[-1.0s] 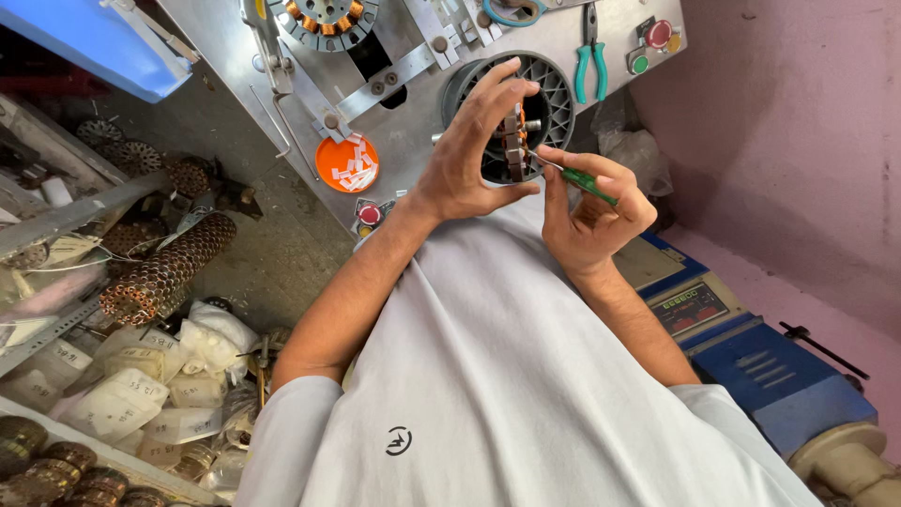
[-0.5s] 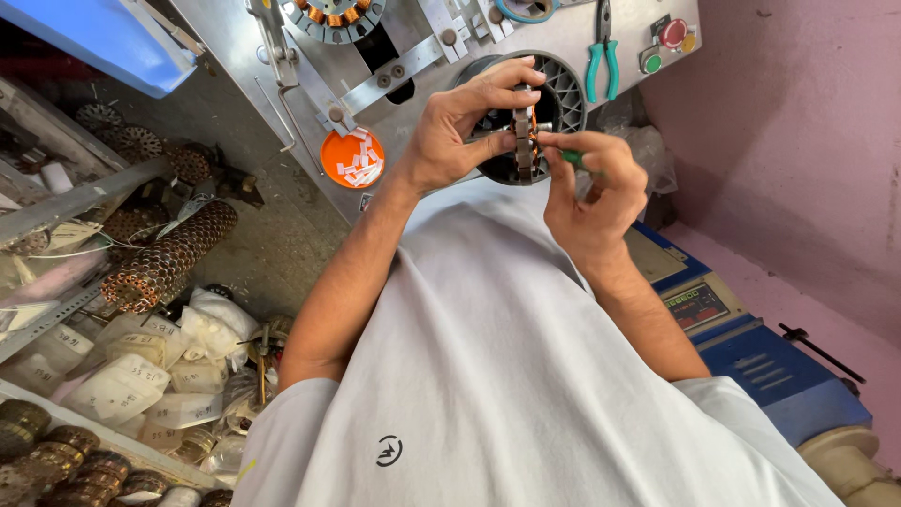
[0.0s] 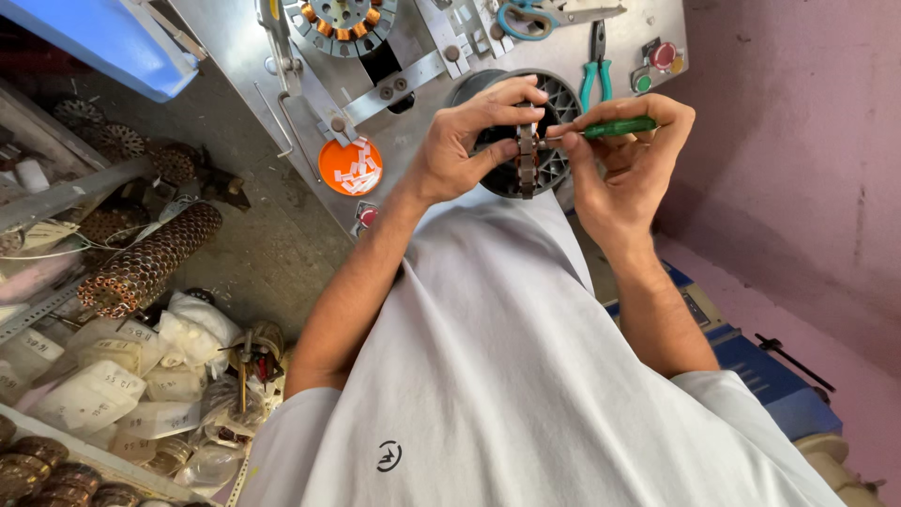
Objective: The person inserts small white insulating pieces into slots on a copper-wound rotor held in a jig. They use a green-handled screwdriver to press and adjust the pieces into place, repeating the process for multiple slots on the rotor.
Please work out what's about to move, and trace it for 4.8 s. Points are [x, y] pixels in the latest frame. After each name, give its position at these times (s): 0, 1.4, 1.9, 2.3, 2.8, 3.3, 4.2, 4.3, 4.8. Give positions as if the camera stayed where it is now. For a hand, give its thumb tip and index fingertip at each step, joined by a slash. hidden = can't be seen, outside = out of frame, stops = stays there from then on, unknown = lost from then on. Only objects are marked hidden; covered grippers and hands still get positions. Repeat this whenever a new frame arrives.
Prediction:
green-handled screwdriver: [605, 130] [626, 170] [558, 201] [581, 212] [594, 190] [577, 187] [583, 155] [594, 154] [609, 131]
copper-wound rotor with shaft: [528, 149] [509, 161] [509, 161] [509, 161] [512, 162] [517, 164] [516, 167] [515, 166] [513, 173]
small white insulating piece: hidden hidden [510, 194] [522, 206] [553, 163] [537, 157] hidden hidden hidden
left hand: [520, 152]/[540, 116] [407, 189]/[413, 185] [496, 198]/[496, 184] [510, 211]/[505, 206] [511, 167]/[511, 133] [507, 152]/[535, 120] [520, 162]/[537, 128] [518, 165]/[536, 128] [532, 178]/[547, 132]
right hand: [572, 127]/[624, 116] [612, 153]/[629, 146] [502, 203]/[516, 185] [524, 209]/[535, 188] [563, 164]/[569, 160] [544, 161]/[550, 156] [541, 169]/[545, 150] [549, 168]/[548, 148] [549, 161]/[558, 144]

